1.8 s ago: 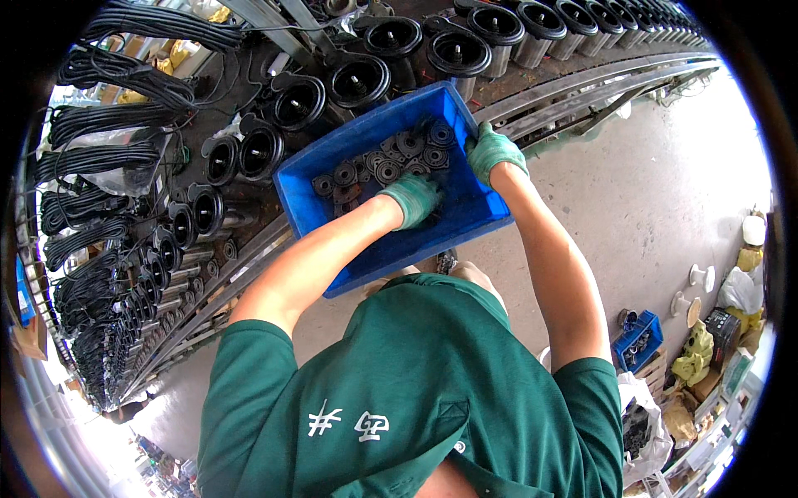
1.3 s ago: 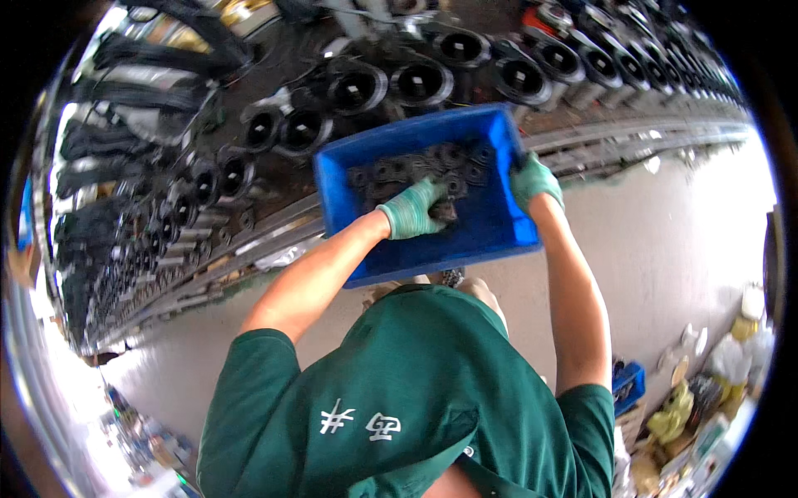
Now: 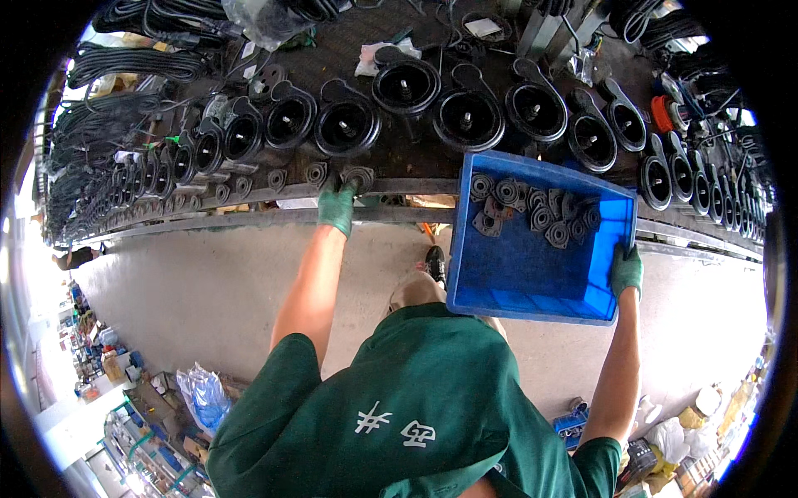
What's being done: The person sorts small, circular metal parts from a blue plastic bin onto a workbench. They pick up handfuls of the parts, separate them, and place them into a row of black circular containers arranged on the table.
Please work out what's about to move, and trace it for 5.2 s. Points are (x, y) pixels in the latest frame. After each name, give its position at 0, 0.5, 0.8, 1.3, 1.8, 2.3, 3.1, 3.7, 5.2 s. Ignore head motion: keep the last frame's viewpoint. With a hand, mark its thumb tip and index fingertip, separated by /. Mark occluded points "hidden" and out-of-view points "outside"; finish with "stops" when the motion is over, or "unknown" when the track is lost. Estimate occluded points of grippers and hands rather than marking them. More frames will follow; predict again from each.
blue plastic bin: (542, 238) (547, 241) (545, 242) (568, 251) (558, 253) (625, 260) (626, 251) (627, 253) (610, 252)
handful of dark metal flanges: (358, 179) (415, 160) (411, 163) (448, 176) hidden hidden hidden hidden hidden
handful of dark metal flanges: hidden hidden hidden hidden hidden hidden (614, 247) (612, 254) (593, 232)
left hand: (357, 181)/(351, 165) (416, 164)/(406, 143) (420, 170)/(416, 154) (444, 184)/(443, 170) (497, 232)/(481, 191) (573, 246)/(563, 209) (611, 233)/(611, 220) (606, 251)/(610, 235) (586, 225)/(588, 218)
right hand: (618, 242)/(624, 245) (620, 244)/(624, 248) (618, 245)/(620, 250) (634, 256)/(634, 262) (628, 253)/(632, 255) (673, 250)/(679, 244) stops

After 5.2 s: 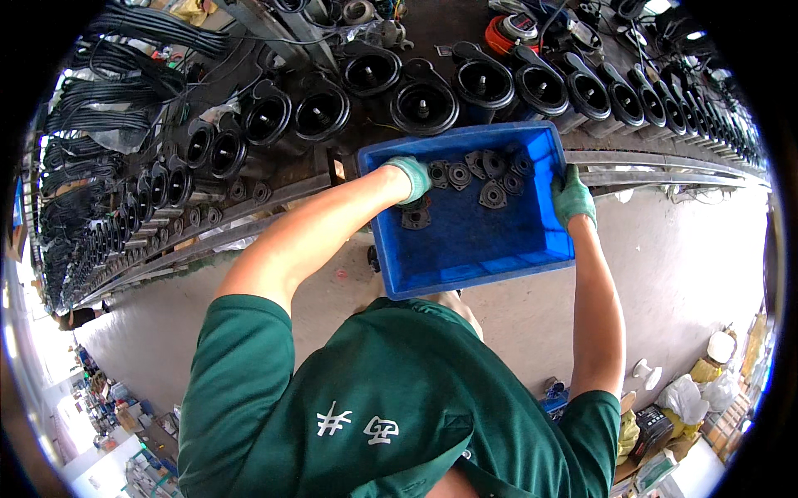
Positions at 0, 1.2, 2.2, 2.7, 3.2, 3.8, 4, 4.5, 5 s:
blue plastic bin: (466, 209) (488, 209) (514, 198) (511, 196) (514, 195) (521, 199) (534, 204) (539, 217) (566, 207)
handful of dark metal flanges: (420, 193) (321, 175) (351, 171) (351, 171) (351, 171) hidden hidden hidden hidden
handful of dark metal flanges: hidden (449, 203) (449, 203) (463, 186) (477, 169) (380, 178) (384, 154) (390, 176) (431, 182)
left hand: (409, 189)/(418, 181) (326, 179)/(316, 172) (466, 220)/(472, 202) (480, 191)/(475, 181) (493, 187)/(492, 183) (388, 169)/(388, 161) (371, 148)/(369, 142) (388, 164)/(383, 152) (426, 176)/(424, 157)
right hand: (556, 178)/(570, 165) (564, 172)/(579, 163) (598, 174)/(606, 168) (594, 180)/(604, 173) (596, 175)/(604, 169) (600, 176)/(609, 171) (601, 173)/(609, 172) (608, 179)/(613, 183) (630, 188)/(631, 199)

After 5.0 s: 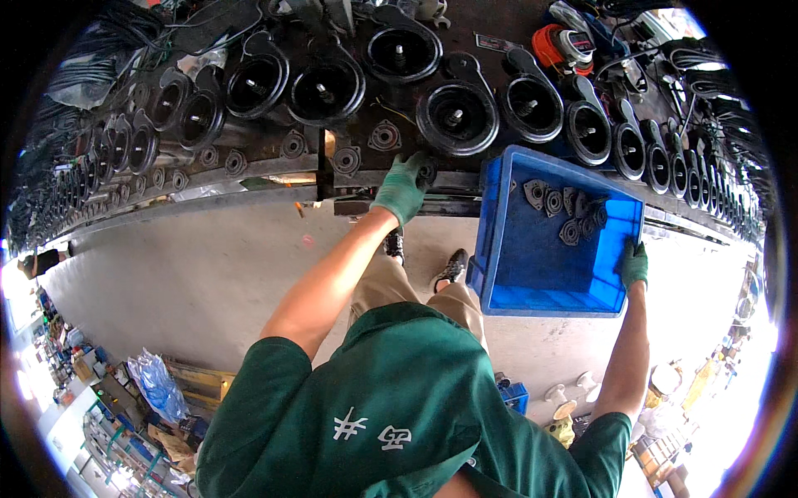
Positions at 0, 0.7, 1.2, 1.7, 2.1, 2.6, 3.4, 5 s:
blue plastic bin: (559, 233) (580, 225) (579, 227) (581, 229) (584, 225) (584, 228) (605, 233) (600, 233)
handful of dark metal flanges: (544, 197) (544, 197) (594, 206) (621, 209) (519, 174) (488, 165) (540, 175) (540, 175)
left hand: (426, 176)/(428, 154) (596, 231)/(599, 216) (586, 203)/(579, 193) (602, 206)/(600, 198) (508, 187)/(502, 168) (477, 166)/(464, 161) (517, 168)/(510, 146) (645, 234)/(644, 226)
right hand: (628, 237)/(625, 245) (647, 232)/(648, 231) (643, 232)/(646, 229) (645, 233)/(646, 232) (649, 231)/(645, 231) (649, 234)/(647, 232) (660, 243)/(654, 247) (658, 243)/(656, 244)

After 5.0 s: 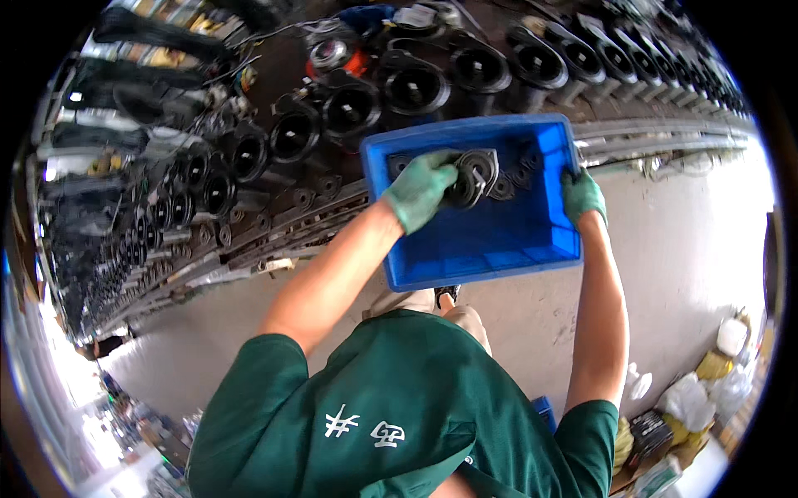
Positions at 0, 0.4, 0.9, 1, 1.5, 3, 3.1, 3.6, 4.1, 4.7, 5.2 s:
blue plastic bin: (474, 202) (541, 199) (545, 205) (552, 201) (591, 179) (589, 176) (590, 169) (599, 163) (593, 168) (622, 158) (623, 161)
handful of dark metal flanges: (471, 177) (384, 184) (379, 186) (392, 182) (419, 163) hidden hidden hidden hidden hidden hidden
handful of dark metal flanges: hidden hidden hidden hidden hidden hidden hidden (623, 133) (636, 136) (487, 153) (511, 143)
left hand: (453, 172)/(466, 162) (372, 188)/(372, 180) (377, 189)/(358, 166) (390, 184)/(374, 162) (389, 175)/(369, 164) (628, 152)/(612, 139) (626, 146)/(610, 132) (619, 147)/(606, 129) (626, 142)/(618, 129) (474, 152)/(465, 148) (499, 146)/(486, 141)
right hand: (567, 173)/(575, 176) (611, 181)/(614, 192) (616, 180)/(618, 195) (622, 177)/(623, 192) (657, 167)/(655, 179) (650, 155)/(649, 159) (648, 154)/(647, 156) (643, 154)/(641, 152) (643, 154)/(640, 154) (676, 148)/(675, 154) (676, 148)/(676, 156)

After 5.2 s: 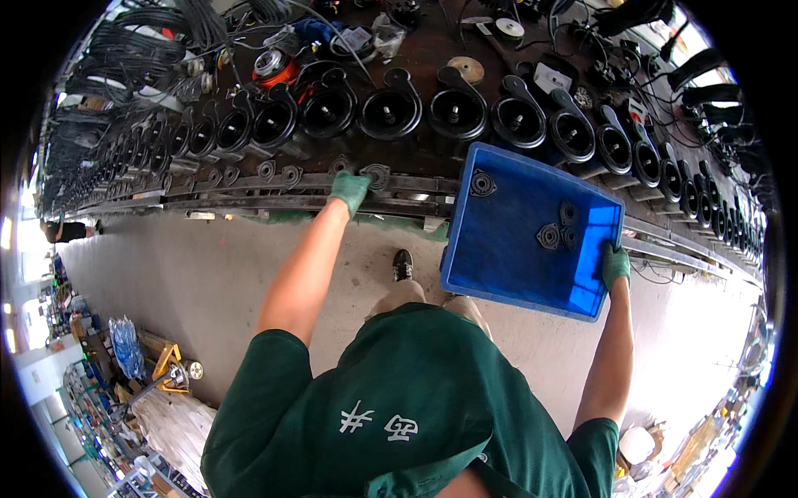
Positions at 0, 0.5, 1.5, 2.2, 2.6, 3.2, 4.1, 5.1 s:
blue plastic bin: (532, 232) (534, 242) (565, 244) (590, 250) (585, 256) (598, 252) (603, 237) (584, 234)
handful of dark metal flanges: (375, 177) (399, 169) hidden hidden hidden hidden hidden hidden
dark metal flange: (483, 184) (483, 184) (544, 192) (429, 175) hidden hidden hidden hidden
left hand: (371, 175)/(366, 167) (456, 199)/(463, 186) (543, 201)/(537, 192) (436, 175)/(415, 178) (576, 217)/(567, 204) (598, 230)/(602, 223) (619, 242)/(619, 239) (620, 234)/(616, 227)
right hand: (606, 242)/(605, 250) (606, 246)/(605, 257) (631, 252)/(627, 252) (650, 261)/(645, 272) (647, 260)/(644, 271) (640, 259)/(634, 261) (646, 241)/(640, 242) (642, 232)/(639, 239)

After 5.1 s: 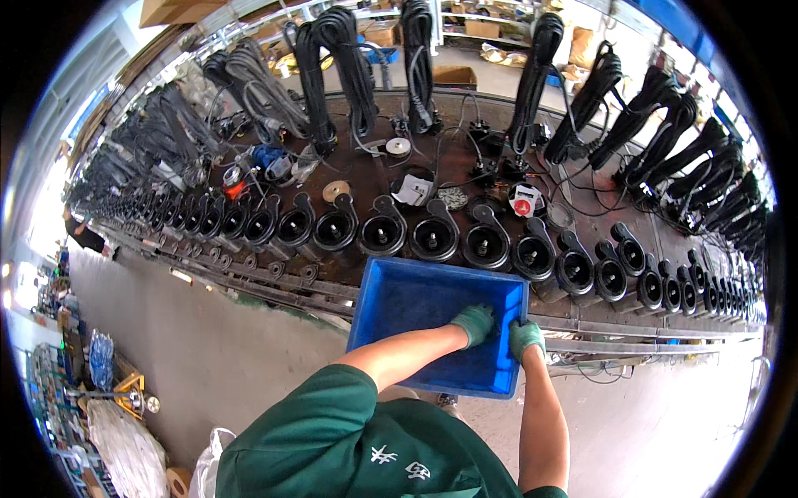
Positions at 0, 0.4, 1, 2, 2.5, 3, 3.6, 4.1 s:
blue plastic bin: (439, 327) (441, 326) (452, 327) (470, 333) (489, 343) (505, 348) stops
handful of dark metal flanges: hidden hidden (363, 292) (378, 284) (379, 285) (379, 285) (379, 285) hidden
dark metal flange: hidden hidden (499, 333) (499, 333) (499, 333) (513, 327) (565, 372) (562, 353)
left hand: (492, 327)/(490, 320) (501, 327)/(499, 320) (372, 285)/(374, 278) (378, 282)/(375, 268) (425, 331)/(410, 306) (437, 332)/(421, 307) (441, 329)/(428, 306) (429, 324)/(424, 306)
right hand: (514, 320)/(520, 329) (517, 319)/(519, 328) (530, 322)/(532, 337) (545, 332)/(548, 341) (562, 340)/(572, 342) (522, 344)/(522, 337) (572, 375)/(570, 372) (566, 369)/(578, 360)

